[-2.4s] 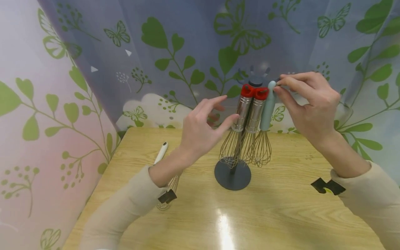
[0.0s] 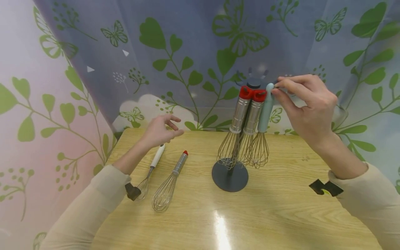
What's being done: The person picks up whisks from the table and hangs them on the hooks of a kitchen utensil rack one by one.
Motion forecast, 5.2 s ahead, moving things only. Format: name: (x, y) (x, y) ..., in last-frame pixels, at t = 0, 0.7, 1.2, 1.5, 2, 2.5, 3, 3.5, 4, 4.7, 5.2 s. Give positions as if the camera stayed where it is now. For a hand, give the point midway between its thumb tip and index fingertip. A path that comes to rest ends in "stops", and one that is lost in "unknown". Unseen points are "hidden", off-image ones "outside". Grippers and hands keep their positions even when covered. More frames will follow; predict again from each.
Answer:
left hand: (183, 127) (181, 137) (181, 144) (181, 149) (181, 153) (181, 156) (183, 159) (184, 160) (184, 160) (184, 156) (184, 155)

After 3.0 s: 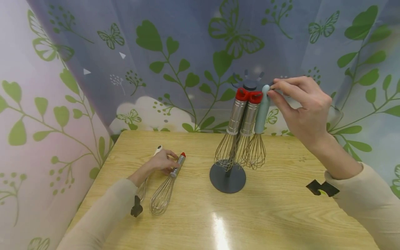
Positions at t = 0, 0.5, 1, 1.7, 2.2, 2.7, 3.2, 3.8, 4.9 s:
slim steel whisk with red cap: (173, 177) (173, 178) (173, 177) (174, 175) (174, 174) (176, 171) (182, 168) (188, 164) (199, 155)
left hand: (180, 160) (181, 161) (182, 161) (182, 158) (182, 156) (183, 153) (189, 150) (194, 147) (204, 136)

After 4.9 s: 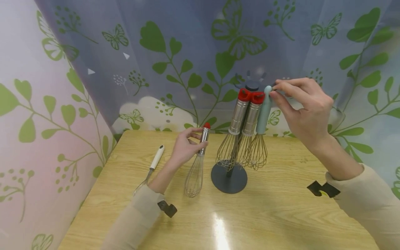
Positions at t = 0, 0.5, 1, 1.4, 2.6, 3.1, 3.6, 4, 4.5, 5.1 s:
slim steel whisk with red cap: (201, 155) (203, 153) (208, 147) (210, 143) (212, 128) (213, 121) (211, 118) (209, 112) (208, 111) (206, 109)
left hand: (205, 136) (208, 133) (213, 129) (215, 125) (218, 112) (218, 106) (217, 103) (216, 98) stops

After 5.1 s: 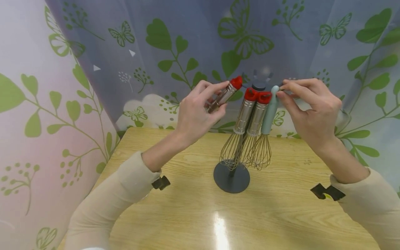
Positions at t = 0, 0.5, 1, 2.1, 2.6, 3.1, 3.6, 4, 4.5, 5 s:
slim steel whisk with red cap: (212, 108) (213, 111) (216, 114) (226, 118) (230, 120) stops
left hand: (225, 96) (226, 99) (228, 101) (233, 104) (235, 104) (234, 105) (234, 102) (234, 94) (238, 87) (239, 87)

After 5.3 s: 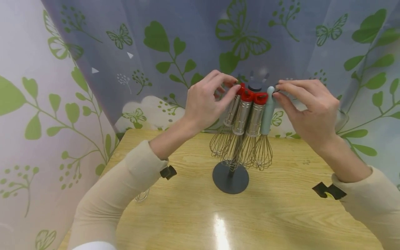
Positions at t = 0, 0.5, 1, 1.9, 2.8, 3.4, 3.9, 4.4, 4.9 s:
slim steel whisk with red cap: (228, 123) (227, 124) (225, 127) (226, 132) (229, 135) stops
left hand: (236, 88) (235, 89) (233, 91) (232, 94) (236, 97) (236, 97) (236, 98) (235, 97) (206, 98)
right hand: (272, 91) (270, 91) (269, 89) (264, 87) (263, 85) (264, 94) (257, 96) (253, 96) (252, 96)

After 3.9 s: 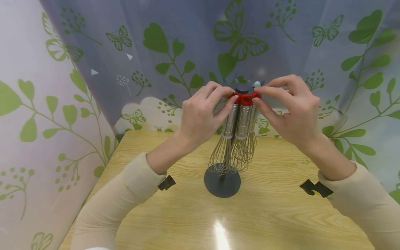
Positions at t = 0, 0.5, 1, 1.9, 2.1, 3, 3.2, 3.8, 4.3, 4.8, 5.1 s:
left hand: (233, 97) (232, 97) (204, 98) (181, 115) (178, 116) (167, 123) (164, 125) (161, 133) (161, 142) (161, 148) (162, 150)

